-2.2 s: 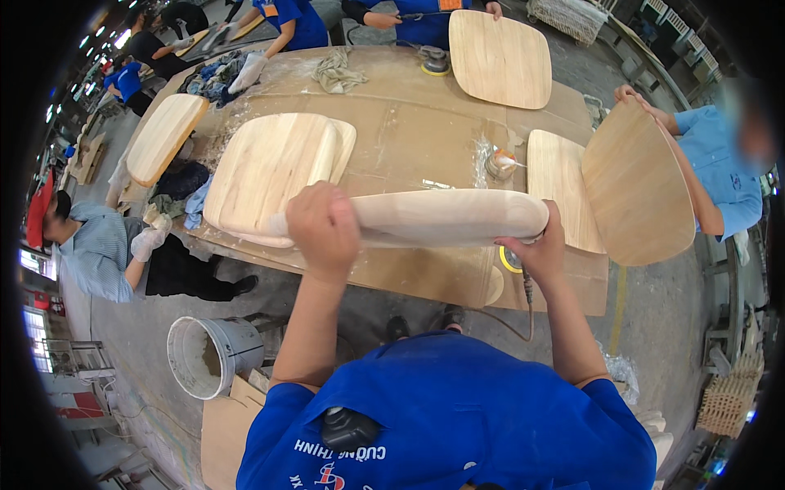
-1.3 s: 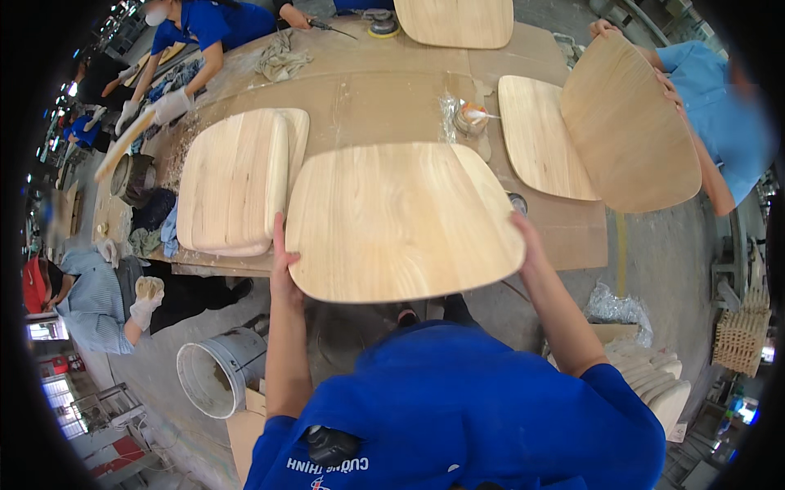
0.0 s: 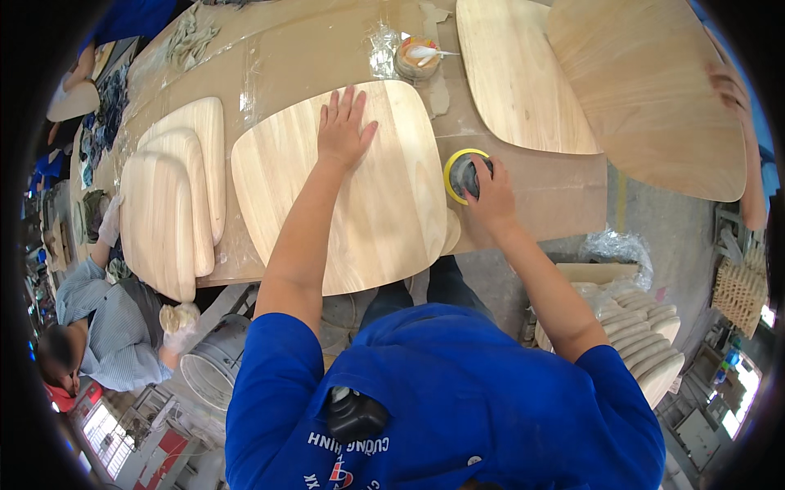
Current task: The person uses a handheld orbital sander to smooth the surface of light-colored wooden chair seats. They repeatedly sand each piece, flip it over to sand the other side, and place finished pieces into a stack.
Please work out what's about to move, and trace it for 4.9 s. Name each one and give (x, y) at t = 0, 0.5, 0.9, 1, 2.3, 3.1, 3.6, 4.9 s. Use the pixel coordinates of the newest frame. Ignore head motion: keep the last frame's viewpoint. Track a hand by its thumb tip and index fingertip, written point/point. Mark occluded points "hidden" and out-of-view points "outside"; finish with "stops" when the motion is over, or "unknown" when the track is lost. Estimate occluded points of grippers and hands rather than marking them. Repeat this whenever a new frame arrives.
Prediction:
orbital sander with yellow pad: (469, 176) (473, 174) (471, 176) (470, 178) (312, 113) (240, 154) (282, 129) (267, 246)
right hand: (467, 193)/(474, 157) (467, 197)/(469, 158) (467, 195)/(469, 158) (469, 193)/(471, 157) (364, 112)/(350, 81) (275, 142)/(259, 125) (341, 112)/(327, 82) (267, 258)/(251, 251)

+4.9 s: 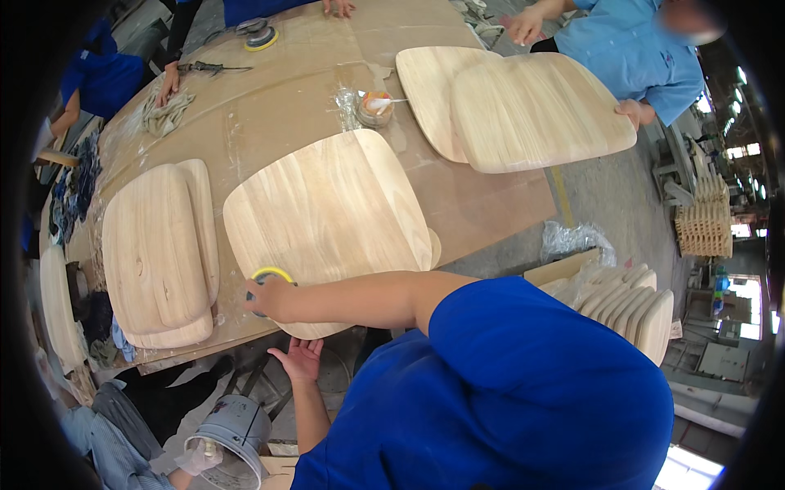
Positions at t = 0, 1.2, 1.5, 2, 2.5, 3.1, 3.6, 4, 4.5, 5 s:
orbital sander with yellow pad: (270, 292) (313, 224) (377, 265) (379, 192) (414, 259) (420, 250) (380, 172) (388, 169) (380, 163) (399, 197)
left hand: (265, 347)/(299, 325) (286, 303)/(280, 308) (314, 134)/(284, 99) (291, 276)/(261, 255) (301, 320)/(271, 315) stops
right hand: (267, 311)/(249, 307) (312, 235)/(290, 221) (389, 275)/(361, 266) (391, 190)/(367, 175) (429, 269)/(405, 254) (435, 257)/(410, 241) (390, 183)/(371, 158) (398, 183)/(384, 158) (390, 172)/(375, 149) (410, 205)/(389, 187)

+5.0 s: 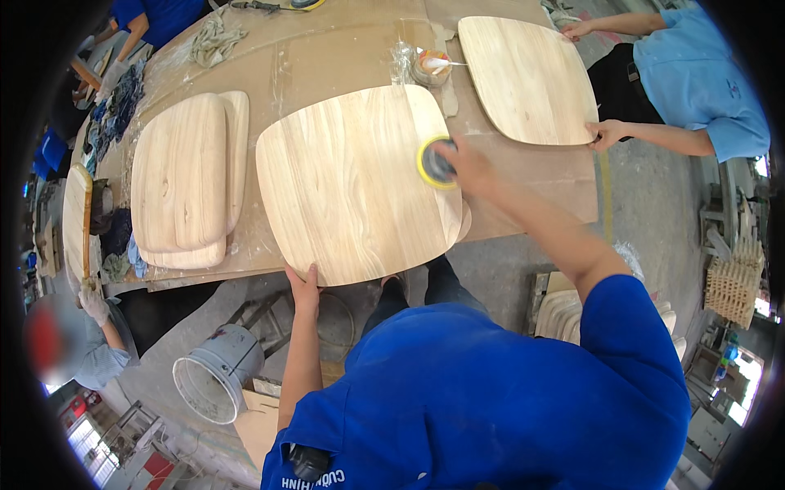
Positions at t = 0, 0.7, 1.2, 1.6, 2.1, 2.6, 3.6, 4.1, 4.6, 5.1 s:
orbital sander with yellow pad: (440, 162) (451, 204) (429, 120) (437, 147) (448, 243) (410, 165) (400, 147) (400, 152) (388, 121) (377, 208)
left hand: (313, 267)/(287, 257) (314, 267)/(288, 256) (314, 269)/(288, 258) (310, 265)/(284, 251) (421, 179)/(431, 152) (340, 227)/(334, 198) (334, 251)/(319, 224) unknown
right hand: (450, 172)/(432, 149) (465, 219)/(443, 195) (440, 131)/(422, 102) (450, 161)/(432, 130) (460, 254)/(435, 245) (422, 171)/(395, 158) (411, 156)/(392, 130) (416, 165)/(392, 143) (398, 132)/(382, 106) (392, 212)/(365, 199)

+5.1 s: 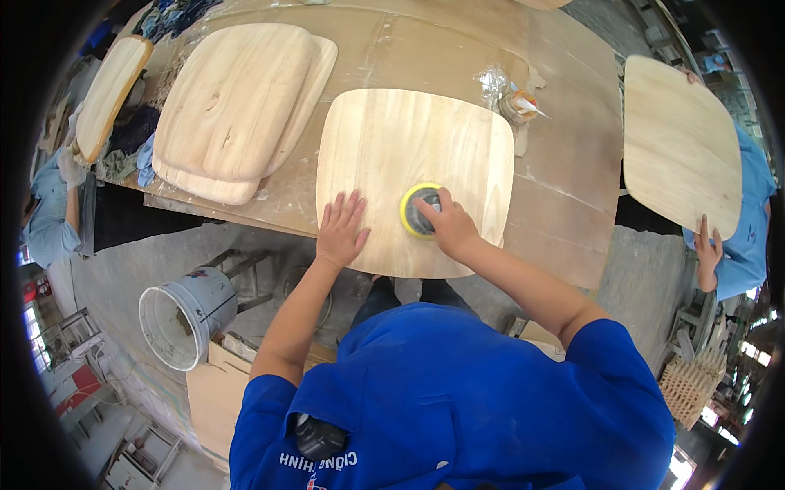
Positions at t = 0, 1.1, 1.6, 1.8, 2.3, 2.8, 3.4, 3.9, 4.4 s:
orbital sander with yellow pad: (424, 211) (385, 146) (379, 148) (375, 189) (368, 192) (377, 116) (412, 206) (442, 151) (333, 143)
left hand: (366, 230)/(362, 200) (350, 252)/(343, 246) (350, 253)/(350, 249) (350, 252)/(350, 249) (351, 253)/(351, 250) (348, 251)/(351, 249) (346, 251)/(350, 250) (344, 251)/(345, 250) (401, 258)/(398, 227)
right hand: (437, 220)/(417, 198) (394, 155)/(375, 132) (389, 157)/(370, 135) (386, 198)/(364, 180) (379, 201)/(357, 183) (382, 122)/(368, 94) (430, 218)/(404, 202) (447, 165)/(442, 134) (347, 167)/(353, 130)

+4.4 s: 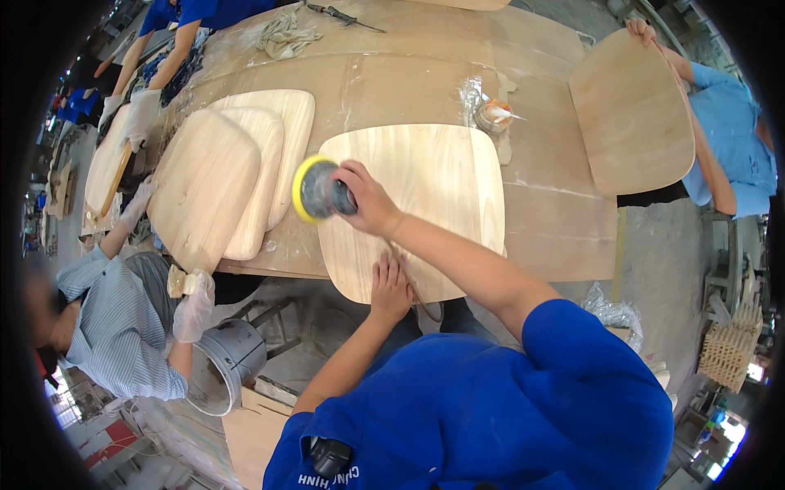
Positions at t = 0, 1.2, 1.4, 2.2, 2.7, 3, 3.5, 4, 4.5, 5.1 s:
light wooden chair seat: (412, 211) (412, 211) (412, 211) (409, 212) (415, 216) (413, 243) (461, 232) (573, 194) (579, 185) (604, 167)
orbital sander with yellow pad: (324, 190) (541, 233) (531, 232) stops
left hand: (412, 286)/(403, 257) (463, 250)/(471, 218) (454, 289)/(468, 268) (352, 283)/(327, 265) (338, 273)/(327, 260) (313, 287)/(326, 280) (323, 279)/(330, 249) (502, 195)/(480, 174) (514, 206)/(489, 181) (535, 161)/(532, 161)
right hand: (340, 209)/(337, 175) (537, 248)/(548, 220) (526, 246)/(537, 218) (463, 236)/(485, 207) (483, 259)/(485, 255) (483, 262)/(483, 256) (524, 261)/(518, 247) (578, 239)/(565, 236) (579, 217)/(563, 216) (621, 217)/(616, 212)

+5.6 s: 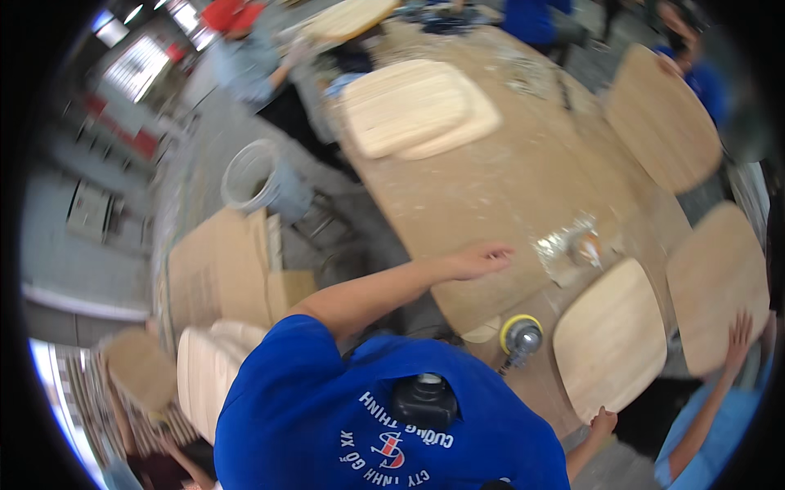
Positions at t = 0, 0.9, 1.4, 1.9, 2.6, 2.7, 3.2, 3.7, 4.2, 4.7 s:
light wooden chair seat: (215, 374) (211, 393) (231, 345) (290, 262) (474, 241) (473, 243) stops
left hand: (507, 263)/(511, 252) (216, 424)/(217, 436) (212, 366)/(214, 374) (235, 249)/(222, 242) (427, 262)/(451, 264) (421, 272)/(447, 277) (429, 312)/(454, 317) (513, 277)/(536, 276) (534, 255)/(553, 240) (480, 179)/(475, 155)
right hand: (601, 406)/(602, 410) (255, 353)/(258, 339) (283, 321)/(292, 305) (376, 272)/(372, 284) (542, 278)/(529, 271) (531, 285)/(522, 283) (513, 340)/(541, 336) (511, 346)/(540, 344) stops

